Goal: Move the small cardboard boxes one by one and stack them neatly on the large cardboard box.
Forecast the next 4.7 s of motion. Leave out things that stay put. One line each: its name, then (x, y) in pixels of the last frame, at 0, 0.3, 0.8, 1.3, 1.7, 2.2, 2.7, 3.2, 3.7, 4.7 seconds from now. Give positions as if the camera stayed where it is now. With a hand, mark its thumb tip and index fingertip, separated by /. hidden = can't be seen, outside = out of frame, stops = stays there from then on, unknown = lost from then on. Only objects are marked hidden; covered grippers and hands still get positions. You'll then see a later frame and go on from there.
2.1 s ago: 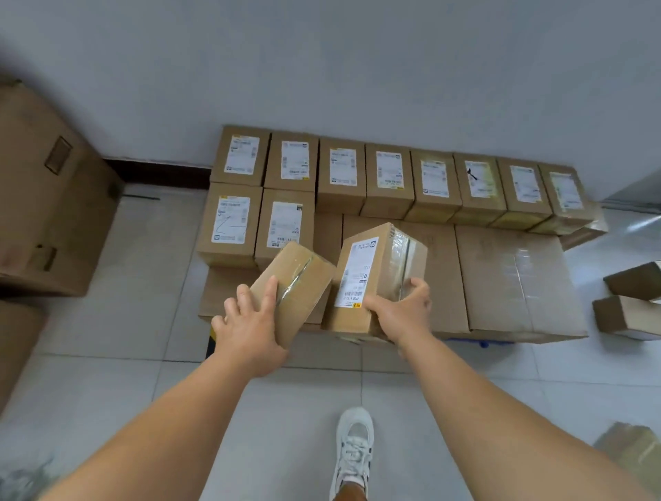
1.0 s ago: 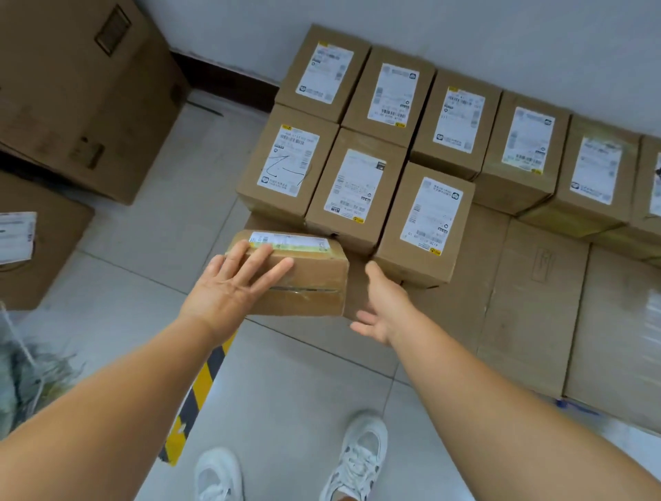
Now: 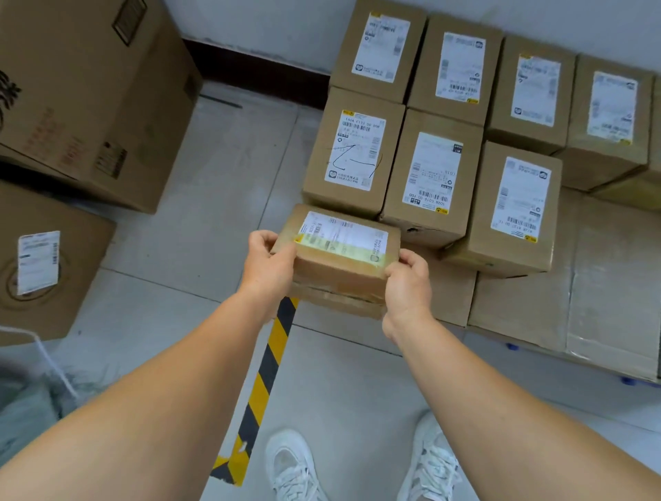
small cardboard box with white shipping label: (511, 207) (511, 207) (511, 207) (522, 204) (519, 192) (529, 204) stops
left hand: (288, 240)/(284, 237) (301, 264)/(290, 228) (324, 254)/(302, 214) (465, 269)/(492, 223) (473, 261)/(494, 221) (597, 310)/(583, 251) outside outside outside outside
right hand: (388, 273)/(393, 251) (387, 284)/(399, 254) (398, 257)/(431, 254) (513, 253)/(541, 257) (519, 246)/(530, 245) (643, 328)/outside outside outside outside outside

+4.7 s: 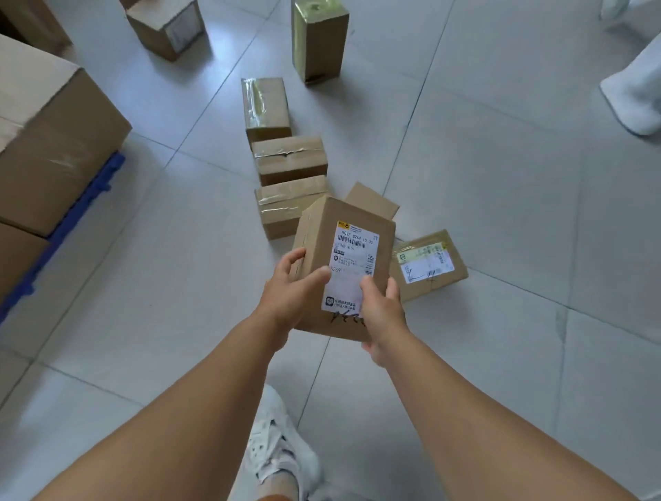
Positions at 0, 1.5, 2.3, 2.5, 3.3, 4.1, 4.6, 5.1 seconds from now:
small labeled box with handwritten number: (346, 269) (381, 153) outside outside hidden outside outside outside
small box with scribbled label and green tape: (429, 265) (430, 232) (417, 2) outside hidden outside outside outside
left hand: (333, 269)/(311, 248) (382, 174)/(352, 148) outside outside unknown
right hand: (359, 278)/(377, 272) (388, 228)/(442, 240) (372, 44)/outside outside unknown

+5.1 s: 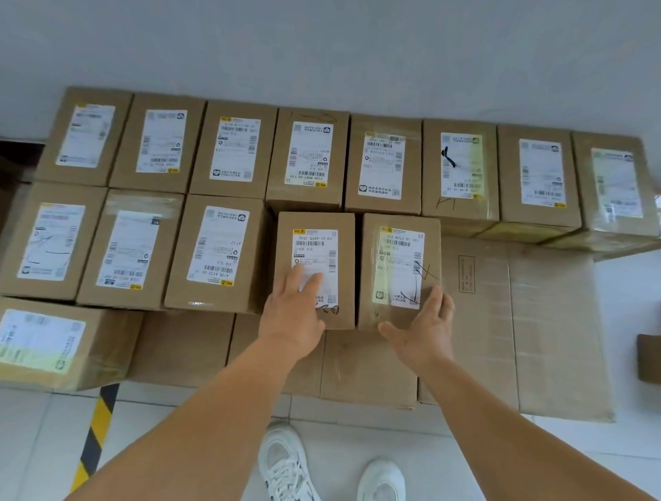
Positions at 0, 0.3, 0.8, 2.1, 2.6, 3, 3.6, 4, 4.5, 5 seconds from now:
small labeled box with handwritten number: (314, 269) (293, 264) stops
small box with scribbled label and green tape: (400, 272) (376, 270) (377, 277) stops
left hand: (320, 312)/(317, 263) (304, 311)/(316, 261) (367, 317)/(352, 259) outside outside outside outside outside outside outside
right hand: (384, 323)/(442, 283) (369, 327)/(415, 282) (414, 319)/(459, 281) outside outside outside outside outside outside outside

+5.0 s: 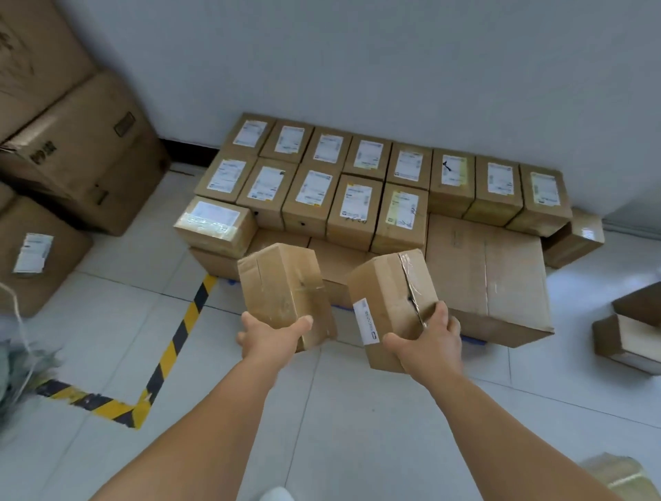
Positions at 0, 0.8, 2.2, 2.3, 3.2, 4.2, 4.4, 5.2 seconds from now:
small plain box with clear tape: (286, 294) (263, 252) (264, 231) stops
small box with split seam and small label: (395, 308) (340, 255) (328, 245) (329, 245) (331, 250) stops
left hand: (307, 314)/(249, 311) (273, 256)/(250, 279) (294, 253)/(271, 256) (294, 253)/(271, 255) (409, 267)/(398, 239) outside outside outside
right hand: (389, 336)/(433, 305) (345, 262)/(363, 244) (350, 248)/(356, 246) (349, 247)/(356, 245) (454, 287)/(488, 278) outside outside outside

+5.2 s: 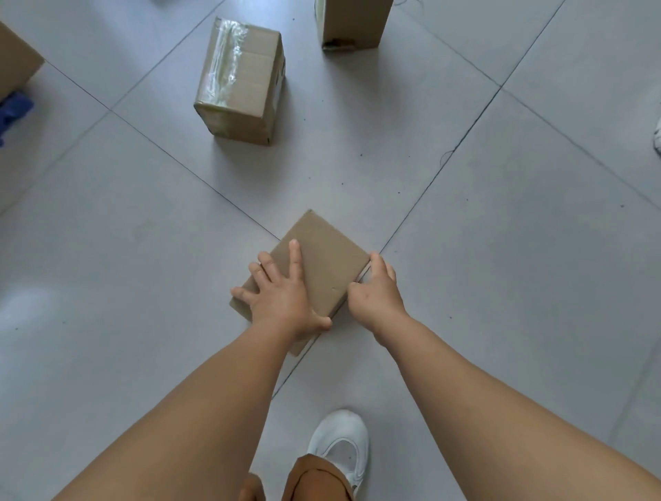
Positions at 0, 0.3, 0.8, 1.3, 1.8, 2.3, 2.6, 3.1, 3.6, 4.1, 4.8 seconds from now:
small plain box marked 2716: (302, 277) (201, 192) outside outside outside outside outside outside outside outside outside
small labeled box with yellow-green tape: (351, 23) (351, 23) (351, 23) (351, 23) outside outside outside outside outside outside outside
left hand: (333, 317)/(288, 235) (262, 225)/(148, 132) outside outside outside outside outside unknown
right hand: (358, 284)/(373, 249) (307, 176)/(341, 148) outside outside outside outside outside unknown

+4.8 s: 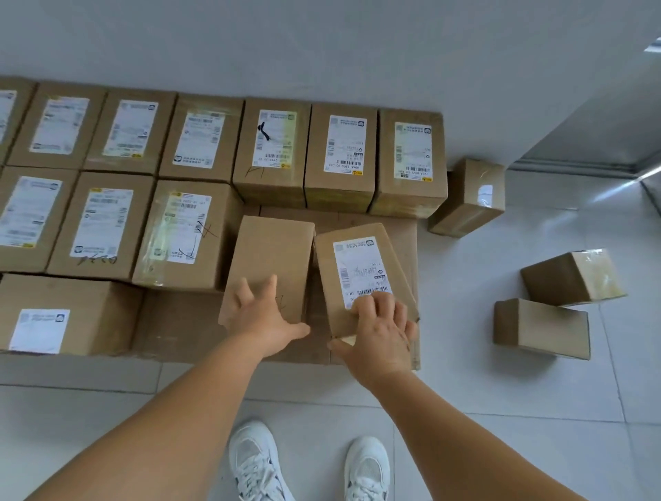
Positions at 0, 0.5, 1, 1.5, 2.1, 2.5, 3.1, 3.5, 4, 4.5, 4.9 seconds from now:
small plain box marked 2716: (268, 271) (269, 263) (265, 243) (261, 244) (261, 244) hidden hidden hidden hidden hidden hidden
small labeled box with yellow-green tape: (365, 281) (360, 278) (338, 242) (332, 247) stops
small box with pale green tape strip: outside outside outside outside outside outside outside (557, 459) (584, 318) (533, 264) (512, 263)
left hand: (308, 321)/(268, 270) (274, 317)/(235, 283) (266, 296)/(241, 260) (330, 305)/(308, 254) outside/(490, 447) outside outside/(480, 486) outside/(554, 418) (602, 364)/(577, 279) (565, 290)/(513, 233) (540, 289)/(497, 239)
right hand: (336, 336)/(352, 306) (351, 315)/(396, 298) (336, 277)/(366, 272) (368, 299)/(413, 290) outside outside outside (591, 495)/(577, 469) (630, 342)/(605, 326) (592, 273)/(622, 270) (569, 283)/(617, 260)

